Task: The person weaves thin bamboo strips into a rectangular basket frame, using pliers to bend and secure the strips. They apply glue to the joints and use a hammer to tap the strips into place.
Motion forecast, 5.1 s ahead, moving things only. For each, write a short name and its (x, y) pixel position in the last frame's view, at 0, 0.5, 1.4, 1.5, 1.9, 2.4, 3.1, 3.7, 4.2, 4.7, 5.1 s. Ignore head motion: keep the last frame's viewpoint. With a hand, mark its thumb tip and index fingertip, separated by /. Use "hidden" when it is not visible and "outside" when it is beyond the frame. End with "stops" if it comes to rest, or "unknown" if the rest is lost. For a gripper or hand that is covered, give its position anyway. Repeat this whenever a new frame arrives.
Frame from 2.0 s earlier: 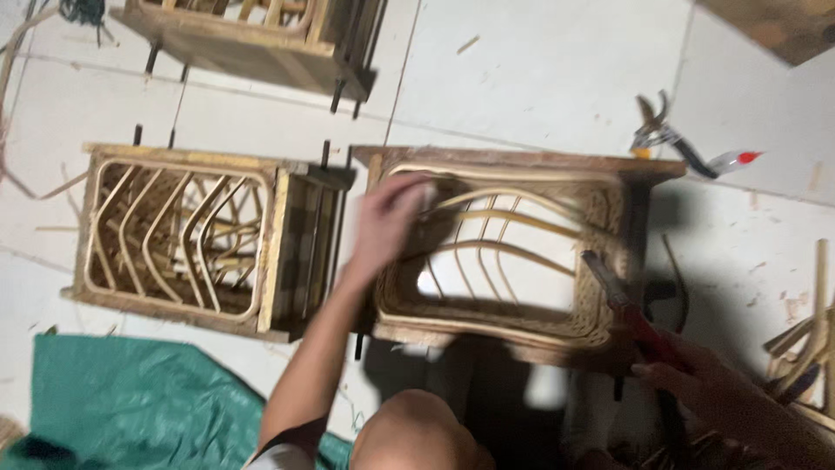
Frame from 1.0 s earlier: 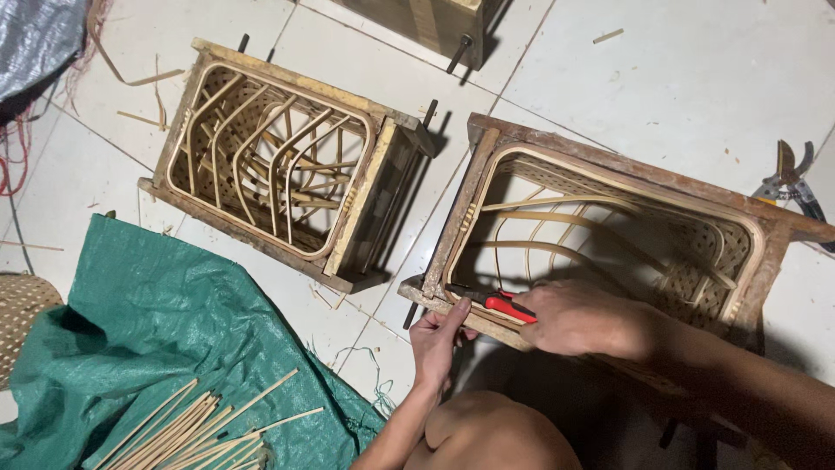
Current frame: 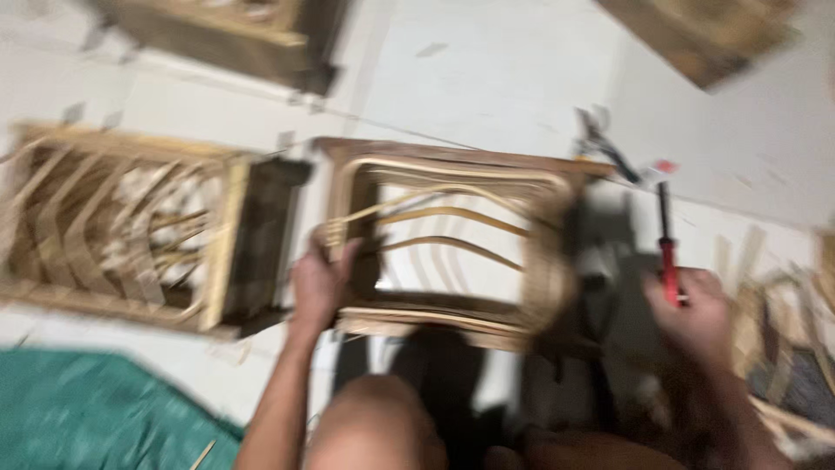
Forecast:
red-handled pliers: (668, 255) (632, 332) (623, 326) stops
long bamboo strip: hidden hidden (792, 168) (625, 142) (435, 205) (433, 221) (443, 226) (429, 212) stops
left hand: (357, 247)/(327, 236) (322, 243)/(301, 242) (333, 254)/(306, 240) (328, 256)/(289, 240) (322, 243)/(295, 226) (325, 244)/(296, 229) (336, 259)/(343, 222) (330, 254)/(299, 242) (308, 265)/(289, 271) (317, 258)/(295, 264) (314, 263)/(300, 260)
right hand: (648, 289)/(657, 286) (621, 357)/(625, 359) (788, 207)/(804, 173) (662, 167)/(657, 130) (370, 167)/(349, 156) (353, 199)/(336, 198) (368, 236)/(357, 237) (613, 207)/(627, 194) (749, 279)/(759, 271) (800, 314)/(814, 307) (823, 422)/outside

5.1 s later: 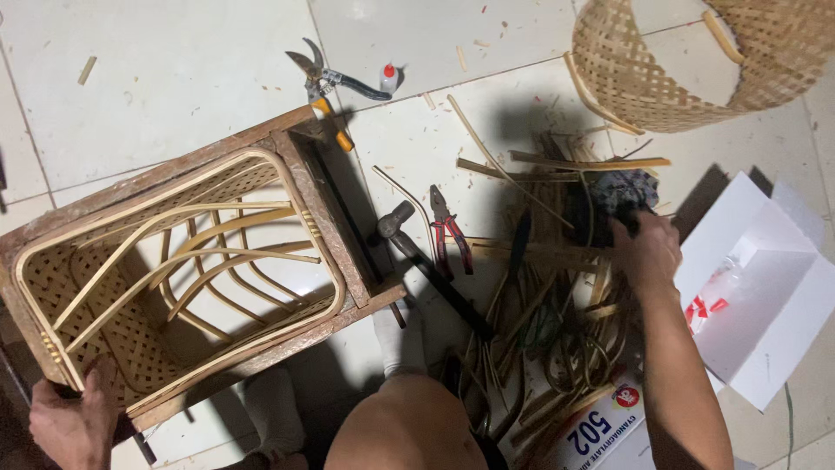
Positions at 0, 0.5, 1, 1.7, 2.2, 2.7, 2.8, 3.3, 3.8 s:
long bamboo strip: hidden (576, 246) (560, 199) (415, 297) (126, 285) (147, 278) (153, 288) (159, 283) (164, 265)
left hand: (97, 377)/(79, 386) (94, 369)/(76, 390) (93, 364)/(71, 381) (26, 397)/outside (21, 396)/outside (7, 409)/outside (7, 407)/outside (24, 402)/outside (37, 377)/outside
right hand: (606, 225)/(621, 219) (614, 248)/(607, 239) (562, 211)/(567, 206) (257, 175)/(245, 137) outside outside outside (4, 384)/(21, 376) (53, 350)/(0, 327)

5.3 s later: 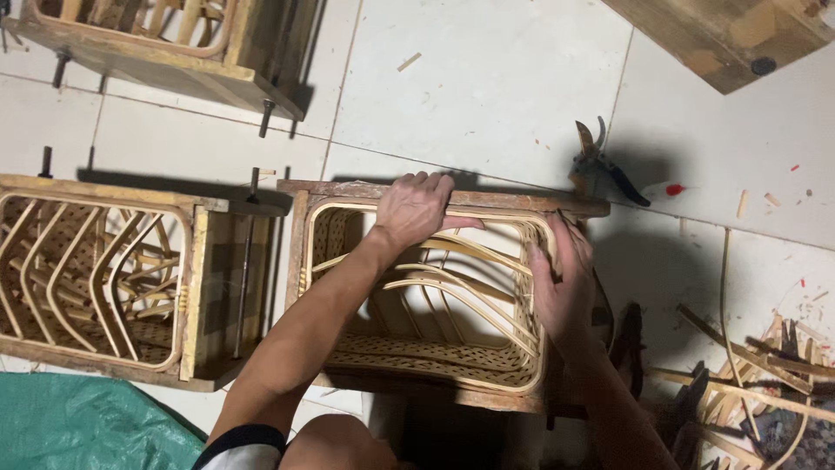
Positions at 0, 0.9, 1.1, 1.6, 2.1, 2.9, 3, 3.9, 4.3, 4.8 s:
long dark-bladed knife: (685, 411) (685, 411) (685, 411) (707, 420) (606, 264) (562, 145) (571, 157) (690, 393) (695, 402) (702, 419)
left hand: (477, 228)/(434, 197) (479, 225)/(443, 176) (483, 231)/(449, 174) (459, 227)/(431, 145) (462, 224)/(427, 163) (466, 224)/(419, 181) (467, 223)/(421, 182) (491, 221)/(449, 183) (490, 262)/(474, 202) (420, 344)/(436, 349)
right hand: (535, 248)/(554, 218) (690, 357)/(695, 350) (641, 380)/(652, 367) (708, 394)/(724, 383) (582, 261)/(577, 233) (519, 171)/(525, 176) (525, 175)/(531, 181) (672, 386)/(691, 381) (671, 360)/(689, 348) (696, 285)/(716, 268)

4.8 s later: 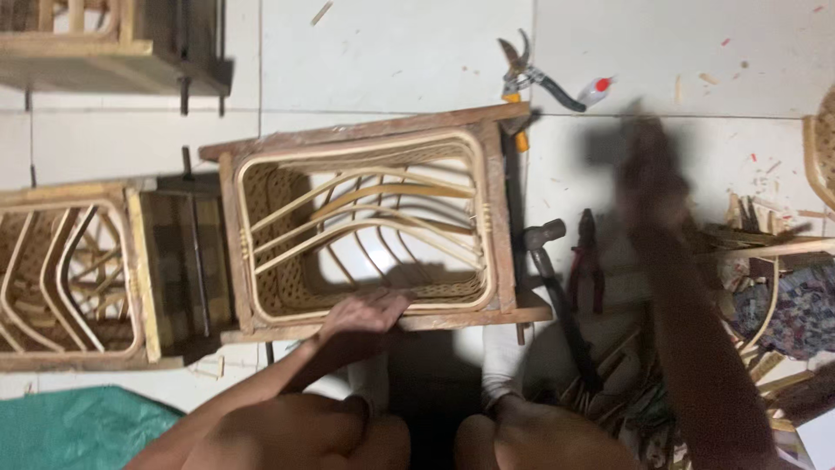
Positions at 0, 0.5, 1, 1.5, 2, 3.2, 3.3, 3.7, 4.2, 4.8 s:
long dark-bladed knife: (632, 272) (624, 275) (624, 275) (624, 275) (624, 275) (624, 275) (741, 313) (705, 274) (451, 363) (427, 352)
short bamboo strip: (642, 157) (470, 222) (468, 218) (459, 222) (458, 224) (473, 194) stops
left hand: (391, 298)/(403, 296) (400, 316)/(400, 286) (410, 322)/(411, 290) (414, 335)/(405, 293) (421, 151)/(384, 121) (311, 319)/(309, 336) (313, 319)/(315, 337) (413, 296)/(413, 261) (410, 294)/(416, 277) (419, 293)/(421, 277)
right hand: (607, 156)/(620, 135) (460, 171)/(458, 140) (457, 171)/(452, 145) (432, 173)/(432, 153) (429, 180)/(428, 154) (641, 344)/(641, 335) (676, 326)/(690, 307) (672, 275)/(686, 265) (514, 349)/(494, 307) (538, 341)/(501, 293)

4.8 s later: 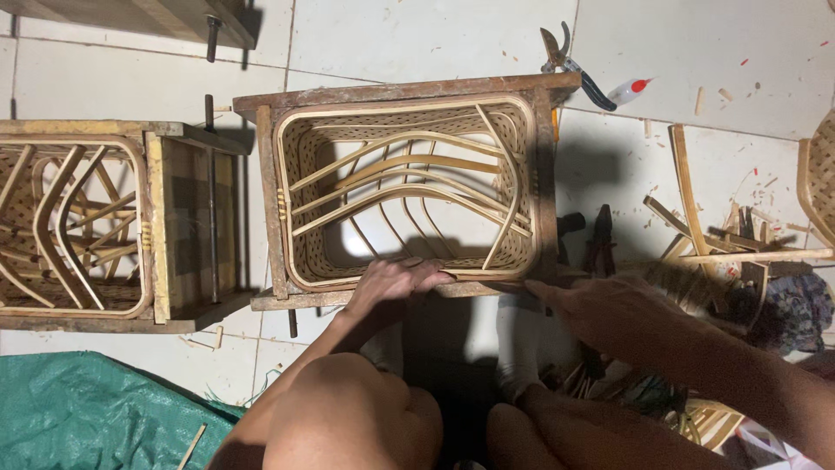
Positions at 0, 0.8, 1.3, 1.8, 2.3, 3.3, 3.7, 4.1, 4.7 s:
long dark-bladed knife: (545, 295) (541, 293) (550, 295) (810, 199) hidden hidden hidden hidden hidden
short bamboo strip: hidden hidden hidden hidden hidden (795, 258) (468, 181) (459, 185) (456, 185)
left hand: (433, 280)/(434, 265) (442, 273)/(437, 249) (451, 295)/(458, 254) (437, 299)/(444, 261) (424, 284)/(426, 247) (430, 284)/(428, 253) (423, 288)/(423, 258) (429, 284)/(428, 255) (413, 105)/(393, 60)
right hand: (569, 324)/(533, 278) (567, 320)/(532, 275) (564, 317)/(527, 271) (786, 267)/(798, 229) (634, 327)/(657, 318) outside (450, 114)/(452, 84) (441, 118)/(442, 90) (426, 122)/(423, 102)

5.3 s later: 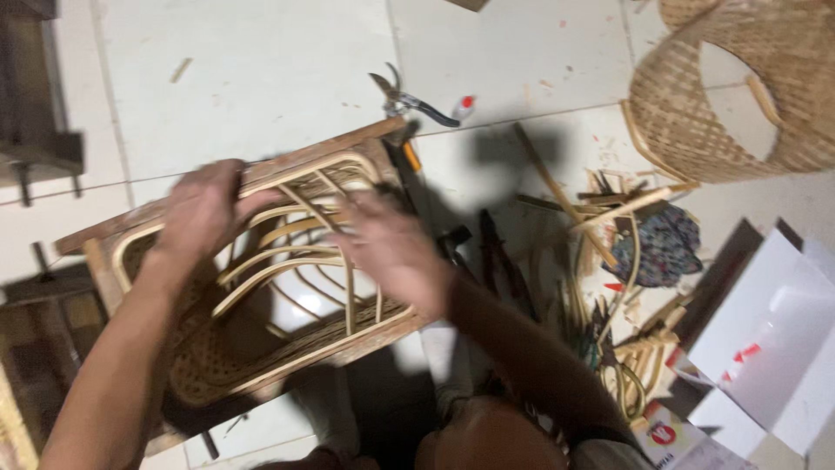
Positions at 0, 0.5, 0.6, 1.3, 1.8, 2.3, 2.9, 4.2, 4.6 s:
short bamboo strip: (339, 248) (317, 239) stops
short bamboo strip: hidden (643, 205) (639, 195) (529, 145) (309, 261) (311, 256) (300, 271) (332, 313) (332, 313)
brown wooden mold with woven basket: (267, 274) (267, 274) (267, 274) (267, 274) (267, 274) (267, 274) (267, 274) (301, 257) (297, 256)
left hand: (273, 205)/(239, 178) (257, 208)/(198, 212) (255, 207)/(197, 212) (273, 380)/(274, 345) (278, 366)/(293, 347) (282, 362)/(294, 352) (173, 219)/(233, 186) (268, 396)/(281, 365) (256, 388)/(278, 371)
right hand: (356, 206)/(351, 194) (632, 204)/(640, 213) (624, 193)/(629, 197) (480, 114)/(485, 83) (251, 213)/(245, 185) (255, 212)/(246, 190) (255, 240)/(252, 217) (220, 222)/(212, 188) (223, 221)/(210, 194)

